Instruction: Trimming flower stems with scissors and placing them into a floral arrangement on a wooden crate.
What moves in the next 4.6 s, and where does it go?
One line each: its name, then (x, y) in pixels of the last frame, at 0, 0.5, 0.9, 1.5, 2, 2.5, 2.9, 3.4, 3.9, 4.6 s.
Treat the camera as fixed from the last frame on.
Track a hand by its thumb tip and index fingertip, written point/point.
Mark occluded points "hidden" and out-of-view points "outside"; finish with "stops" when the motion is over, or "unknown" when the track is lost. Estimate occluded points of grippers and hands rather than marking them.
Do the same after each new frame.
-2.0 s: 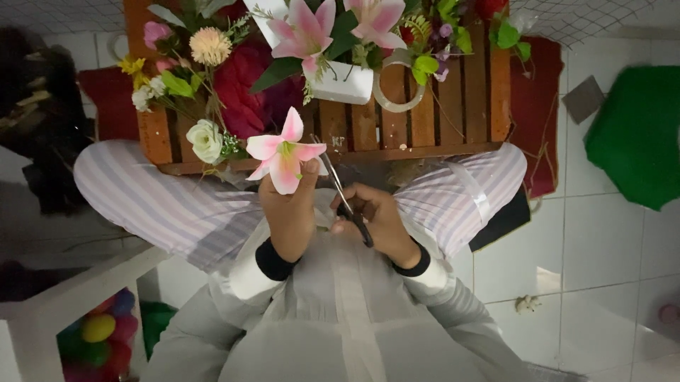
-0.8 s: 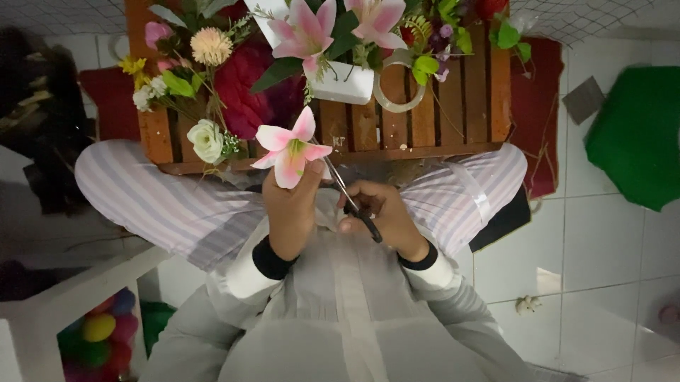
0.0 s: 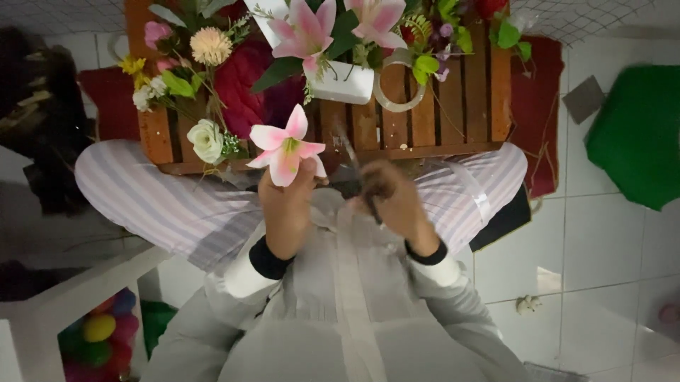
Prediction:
single pink lily stem: (289, 146) (305, 144) (325, 156) (355, 158) (333, 170) (312, 175) (310, 164) (303, 155) (320, 173) (312, 168)
black-handled scissors: (358, 175) (400, 138) (397, 139) (397, 139) (397, 139) (387, 136) (386, 141) (395, 183) (360, 209) (409, 188)
left hand: (311, 160)/(308, 162) (311, 162)/(311, 176) (311, 171)/(311, 180) (323, 172)/(331, 141) (330, 174)/(341, 170) (320, 178)/(320, 146) (306, 175)/(307, 153) (295, 170)/(304, 144) (304, 176)/(318, 172) (298, 175)/(310, 167)
right hand: (376, 203)/(361, 169) (418, 162)/(419, 133) (346, 180)/(348, 128) (365, 169)/(349, 166) (346, 180)/(336, 165) (396, 146)/(395, 124) (390, 150)/(396, 136) (403, 178)/(383, 138) (349, 190)/(329, 169) (412, 177)/(394, 150)

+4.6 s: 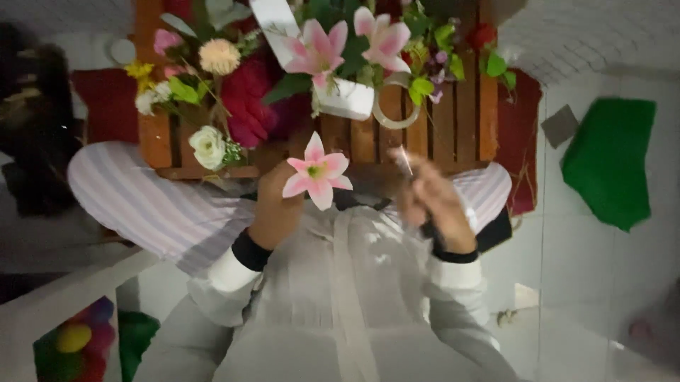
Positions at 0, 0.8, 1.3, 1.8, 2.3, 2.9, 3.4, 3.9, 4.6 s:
single pink lily stem: (316, 172) (318, 181) (321, 198) (321, 195) (316, 194) (319, 199) (317, 194) (325, 205) (323, 209)
black-handled scissors: (415, 189) (386, 206) (365, 220) (387, 212) (398, 219) (373, 212) (403, 206) (384, 230) (403, 208)
left hand: (302, 179)/(313, 172) (305, 182)/(317, 194) (316, 198)/(324, 203) (317, 201)/(320, 195) (312, 198)/(317, 187) (306, 193)/(325, 190) (296, 199)/(321, 193) (311, 207)/(330, 212) (311, 216)/(328, 222)
right hand: (413, 181)/(395, 156) (386, 182)/(367, 152) (360, 202)/(336, 187) (383, 189)/(360, 164) (392, 199)/(363, 170) (359, 200)/(335, 203) (393, 179)/(369, 152) (356, 205)/(328, 194) (389, 188)/(356, 158)

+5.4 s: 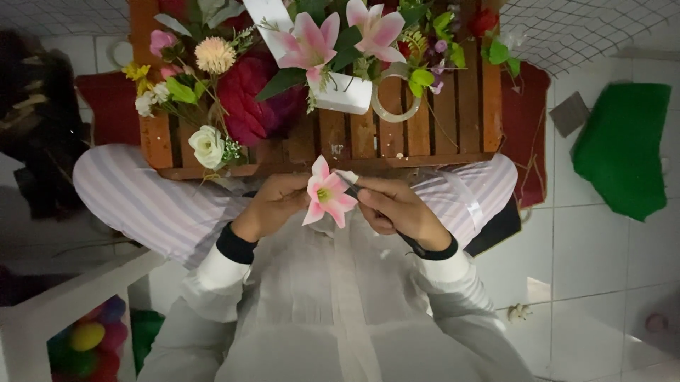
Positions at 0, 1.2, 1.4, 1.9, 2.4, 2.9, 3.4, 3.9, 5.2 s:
single pink lily stem: (325, 194) (323, 211) (322, 206) (312, 201) (311, 197) (335, 177) (347, 154) (374, 152) (392, 97)
black-handled scissors: (372, 204) (379, 219) (377, 213) (398, 193) (383, 193) (443, 129) (428, 140) stops
lily arrangement in white foam block: (340, 53) (340, 53) (340, 53) (340, 53) (340, 53) (340, 53) (340, 53) (340, 53) (342, 75)
left hand: (311, 195)/(325, 188) (307, 202)/(318, 206) (307, 205)/(322, 206) (297, 194)/(310, 192) (298, 191)/(306, 189) (319, 186)/(322, 181) (336, 163)/(342, 148) (341, 140)/(339, 121) (330, 126)/(328, 99)
right hand: (368, 192)/(344, 176) (363, 202)/(335, 196) (366, 198)/(341, 190) (391, 174)/(368, 149) (368, 167)/(353, 174) (432, 122)/(465, 105) (382, 148)/(394, 126) (359, 164)/(359, 146) (369, 107)/(375, 101)

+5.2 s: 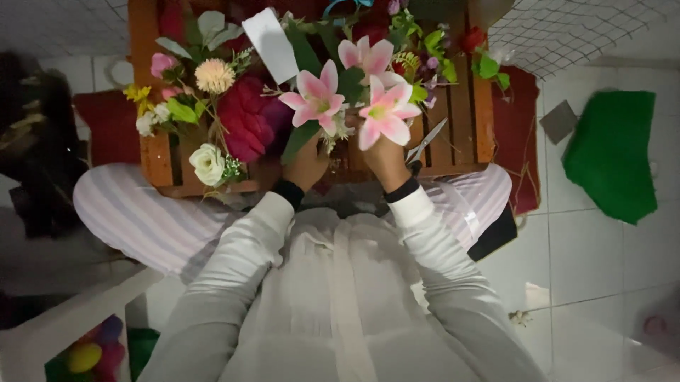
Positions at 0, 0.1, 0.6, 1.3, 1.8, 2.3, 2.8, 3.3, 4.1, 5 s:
single pink lily stem: (384, 112) (382, 105) (365, 97) (359, 115) (358, 115) (356, 96) (362, 140) (336, 118) (326, 85) (332, 92)
lily arrangement in white foam block: (335, 93) (335, 91) (332, 89) (331, 92) (327, 90) (326, 88) (333, 129) (323, 105) (327, 112) (328, 111)
left hand: (325, 141)/(323, 116) (326, 142)/(323, 119) (324, 145)/(323, 126) (322, 132)/(335, 147) (318, 147)/(318, 125) (321, 152)/(319, 130) (321, 134)/(324, 134) (319, 134)/(318, 135) (320, 141)/(318, 135) (322, 126)/(323, 125)
right hand: (362, 122)/(368, 116) (358, 122)/(363, 112) (353, 114)/(358, 99) (345, 130)/(350, 117) (352, 126)/(356, 119) (348, 120)/(347, 117) (338, 121)/(340, 115) (349, 124)/(349, 115) (342, 123)/(355, 114) (339, 132)/(349, 131)

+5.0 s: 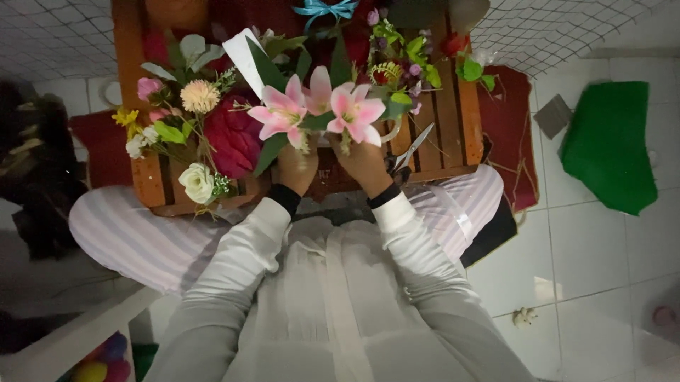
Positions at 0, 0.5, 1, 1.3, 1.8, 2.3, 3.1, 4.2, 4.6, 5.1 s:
single pink lily stem: (319, 95) (320, 126) (319, 139) (327, 137) (328, 142) (336, 137) (328, 136) (333, 129) (336, 128) (342, 122)
lily arrangement in white foam block: (317, 115) (315, 116) (321, 96) (323, 99) (323, 107) (320, 115) (322, 104) (321, 103) (322, 102) (327, 95)
left hand: (312, 130)/(314, 128) (303, 127)/(310, 124) (315, 130)/(315, 125) (316, 131)/(317, 127) (317, 136)/(320, 135) (320, 138)/(325, 139) (321, 138)/(324, 121) (315, 142)/(318, 129) (318, 137)/(325, 127) (317, 127)/(322, 122)
right hand: (328, 136)/(339, 134) (349, 140)/(347, 122) (336, 120)/(333, 123) (328, 132)/(326, 134) (324, 144)/(326, 126) (336, 139)/(341, 122) (341, 137)/(338, 139) (329, 131)/(331, 120) (332, 136)/(334, 119) (331, 126)/(335, 113)

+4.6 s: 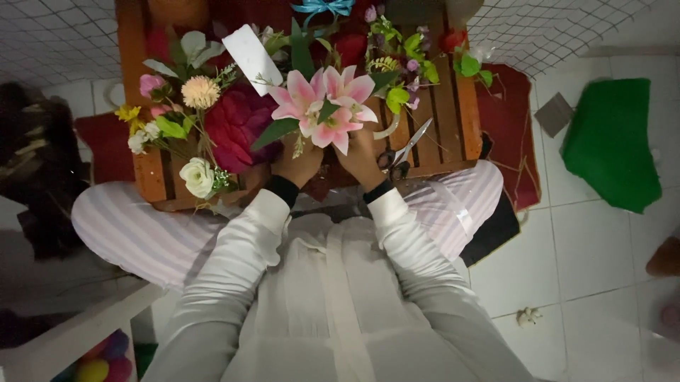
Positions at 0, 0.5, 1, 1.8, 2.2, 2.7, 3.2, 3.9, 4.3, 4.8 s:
single pink lily stem: (333, 125) (338, 118) (335, 103) (324, 124) (326, 129) (327, 132) (328, 132) (328, 133) (322, 136) (316, 147)
lily arrangement in white foam block: (319, 100) (324, 93) (322, 82) (307, 97) (310, 102) (313, 104) (311, 102) (311, 103) (310, 101) (312, 108)
left hand: (315, 134)/(322, 124) (314, 124)/(319, 119) (313, 117)/(319, 110) (301, 144)/(304, 135) (305, 138)/(308, 137) (307, 142)/(303, 130) (306, 136)/(302, 128) (311, 143)/(312, 145) (307, 130)/(312, 114) (306, 131)/(305, 114)
right hand: (329, 133)/(331, 116) (328, 122)/(332, 110) (329, 125)/(326, 117) (330, 136)/(325, 118) (330, 138)/(327, 120) (331, 129)/(326, 124) (330, 136)/(326, 132) (329, 141)/(331, 119) (330, 137)/(329, 131) (335, 141)/(338, 144)

